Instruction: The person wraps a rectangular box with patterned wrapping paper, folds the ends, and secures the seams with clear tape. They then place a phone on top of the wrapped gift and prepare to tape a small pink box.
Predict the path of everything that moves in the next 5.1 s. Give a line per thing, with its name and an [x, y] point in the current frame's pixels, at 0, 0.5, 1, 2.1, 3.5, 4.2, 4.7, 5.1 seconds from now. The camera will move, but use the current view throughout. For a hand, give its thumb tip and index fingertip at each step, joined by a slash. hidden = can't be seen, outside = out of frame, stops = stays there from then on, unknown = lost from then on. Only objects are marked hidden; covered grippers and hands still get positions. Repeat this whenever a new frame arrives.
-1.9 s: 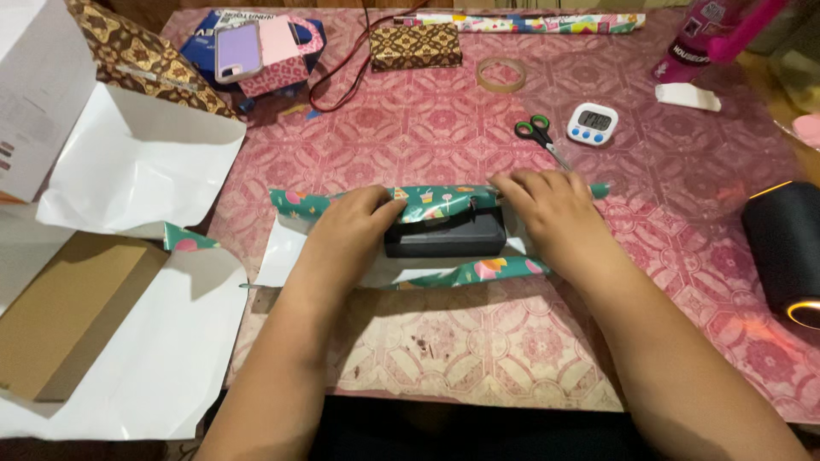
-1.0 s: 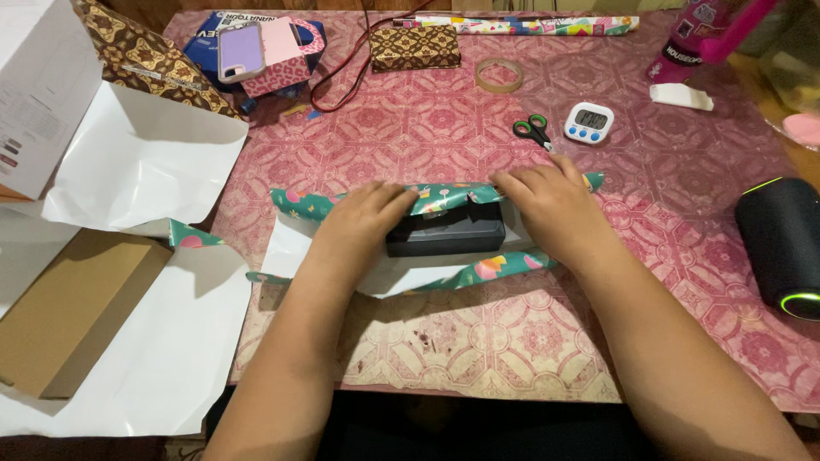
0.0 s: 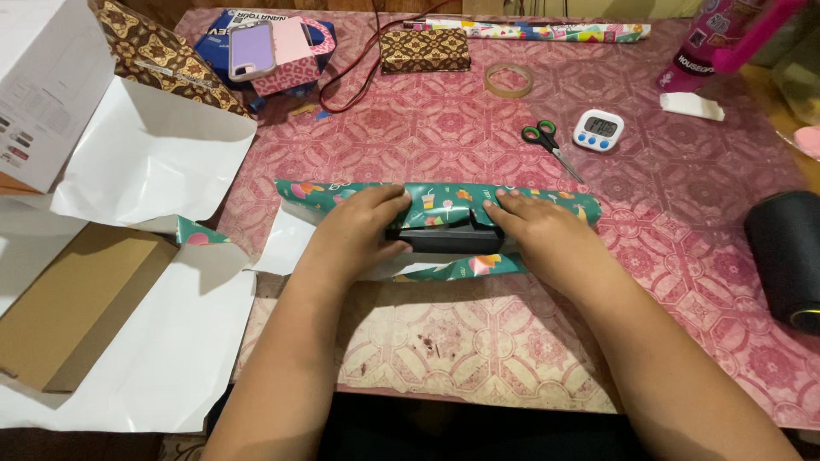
left hand: [404, 249]/[409, 195] [351, 230]/[361, 181] [365, 207]/[376, 189] [377, 225]/[394, 204] [410, 250]/[417, 203] [415, 241]/[420, 204] [422, 236]/[421, 207] [412, 217]/[418, 208]
right hand: [520, 235]/[489, 202] [518, 227]/[490, 196] [487, 250]/[488, 200] [487, 250]/[485, 198] [459, 227]/[442, 208] [458, 222]/[442, 205] [456, 220]/[450, 206] [455, 229]/[446, 195]

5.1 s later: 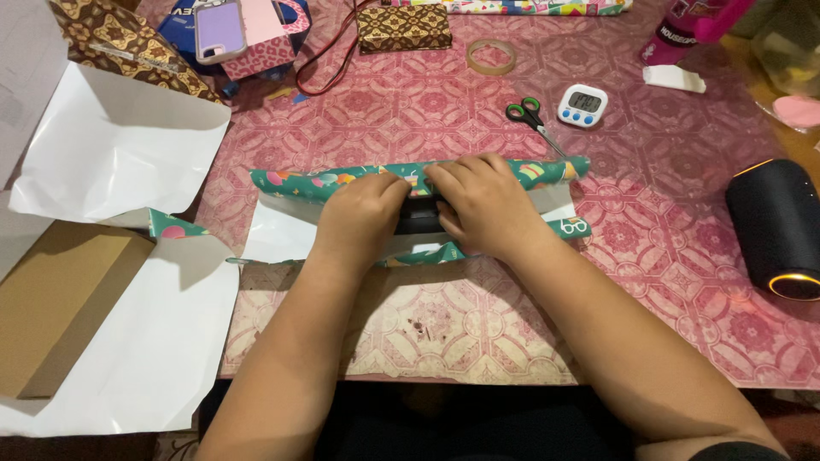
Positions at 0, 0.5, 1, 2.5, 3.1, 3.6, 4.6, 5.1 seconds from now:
left hand: [398, 198]/[403, 189] [394, 206]/[407, 191] [394, 212]/[410, 194] [411, 227]/[426, 215] [354, 193]/[357, 169] [311, 195]/[330, 178] [274, 203]/[287, 171] [371, 265]/[359, 238]
right hand: [443, 209]/[431, 174] [489, 202]/[468, 172] [495, 208]/[465, 179] [480, 224]/[453, 194] [482, 217]/[458, 189] [479, 216]/[456, 186] [555, 188]/[533, 158] [489, 227]/[492, 202]

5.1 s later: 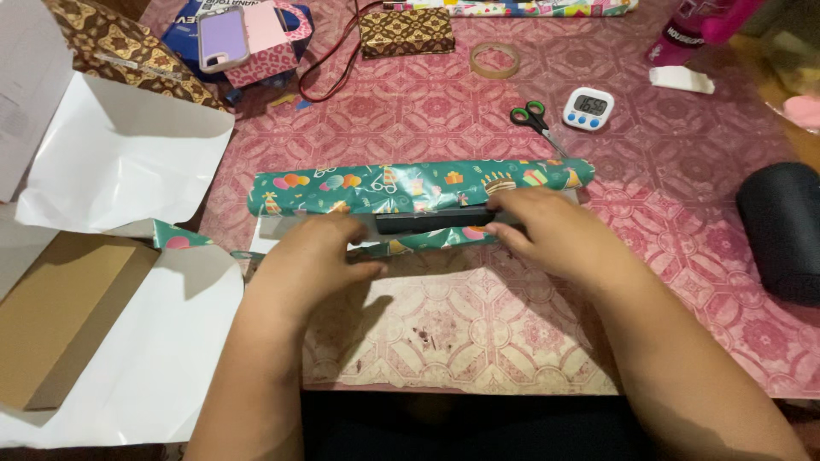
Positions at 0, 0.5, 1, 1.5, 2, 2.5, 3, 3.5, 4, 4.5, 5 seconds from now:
green patterned wrapping paper: [420, 195] [419, 196] [423, 192] [432, 188] [437, 209] [440, 218] [441, 219] [444, 220] [445, 219] [461, 223] [439, 180]
left hand: [375, 270]/[363, 243] [353, 230]/[349, 226] [355, 196]/[348, 194] [397, 206]/[384, 192] [405, 224]/[398, 213] [412, 236]/[404, 218] [414, 221]/[404, 211] [439, 219]/[411, 186] [440, 218]/[414, 190] [452, 227]/[454, 200] [404, 211]/[400, 149]
right hand: [493, 231]/[496, 206] [514, 247]/[507, 228] [507, 188]/[521, 180] [485, 189]/[503, 181] [496, 212]/[508, 206] [472, 222]/[487, 208] [472, 222]/[484, 207] [472, 223]/[486, 207] [482, 221]/[511, 212] [601, 173]/[609, 179] [569, 229]/[572, 234]

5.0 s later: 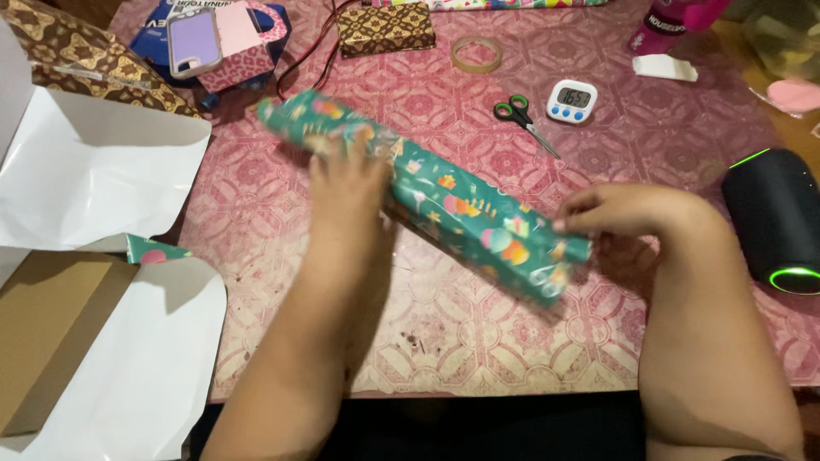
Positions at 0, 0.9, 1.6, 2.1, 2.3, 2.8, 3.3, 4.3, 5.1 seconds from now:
green patterned wrapping paper: [423, 190] [423, 197] [413, 201] [416, 204] [420, 202] [414, 202] [418, 200] [419, 222] [406, 230]
left hand: [389, 224]/[380, 162] [429, 221]/[381, 175] [439, 334]/[417, 286] [442, 335]/[419, 288] [442, 335]/[419, 290] [452, 339]/[427, 296] [454, 341]/[445, 301] [448, 362]/[447, 334] [602, 357]/[600, 315]
right hand: [556, 233]/[561, 237] [459, 273]/[441, 212] [482, 342]/[465, 263] [474, 333]/[460, 284] [474, 336]/[460, 283] [453, 348]/[459, 314] [477, 350]/[469, 300] [431, 216]/[418, 188] [466, 249]/[469, 212]

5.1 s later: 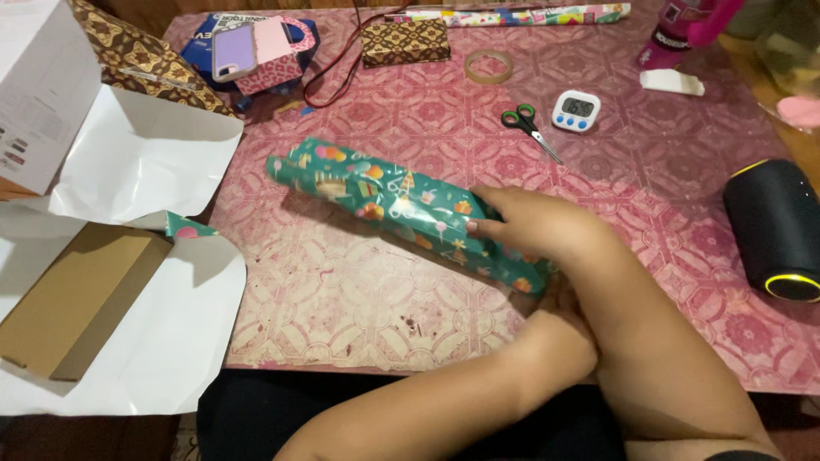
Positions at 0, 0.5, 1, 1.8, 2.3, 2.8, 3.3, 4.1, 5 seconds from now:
green patterned wrapping paper: [416, 214] [439, 223] [456, 238] [464, 234] [471, 235] [425, 266] [412, 225] [470, 189] [456, 182]
left hand: [598, 345]/[599, 305] [315, 208]/[293, 175] [308, 245]/[291, 215] [357, 310]/[343, 260] [348, 287]/[332, 253] [345, 280]/[353, 259] [387, 231]/[384, 232] [450, 184]/[439, 196] [448, 194]/[429, 208]
right hand: [469, 231]/[476, 200] [502, 214]/[496, 171] [466, 280]/[439, 203] [486, 272]/[445, 205] [489, 275]/[446, 203] [462, 270]/[401, 232] [443, 219]/[458, 238] [487, 179]/[484, 160] [470, 193]/[471, 171]

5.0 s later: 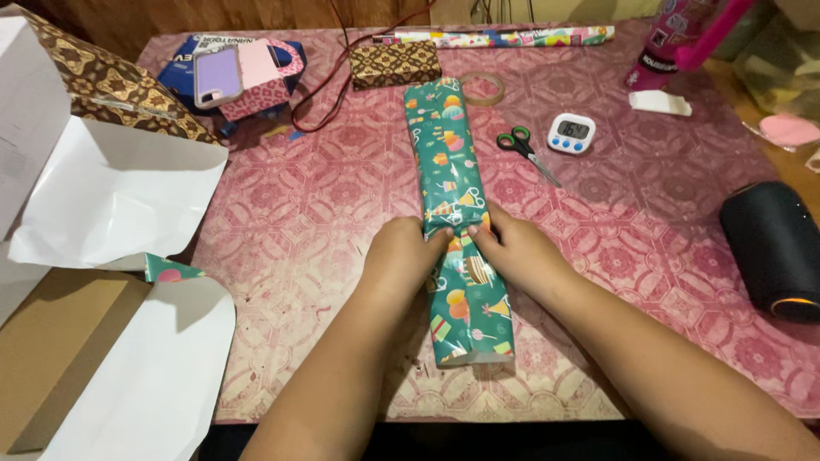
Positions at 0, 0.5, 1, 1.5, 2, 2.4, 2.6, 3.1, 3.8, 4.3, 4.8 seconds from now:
left hand: [449, 234]/[428, 247] [435, 218]/[442, 208] [421, 247]/[443, 240] [422, 251]/[443, 238] [423, 256]/[439, 235] [440, 231]/[427, 246] [446, 229]/[426, 240] [454, 240]/[418, 263] [445, 237]/[424, 256] [438, 241]/[422, 240] [428, 253]/[442, 236]
right hand: [472, 231]/[470, 207] [491, 220]/[480, 192] [505, 242]/[477, 235] [493, 258]/[462, 244] [501, 255]/[475, 243] [488, 232]/[494, 245] [471, 232]/[481, 236] [473, 236]/[486, 249] [482, 233]/[496, 251] [484, 230]/[498, 238] [488, 240]/[486, 231]

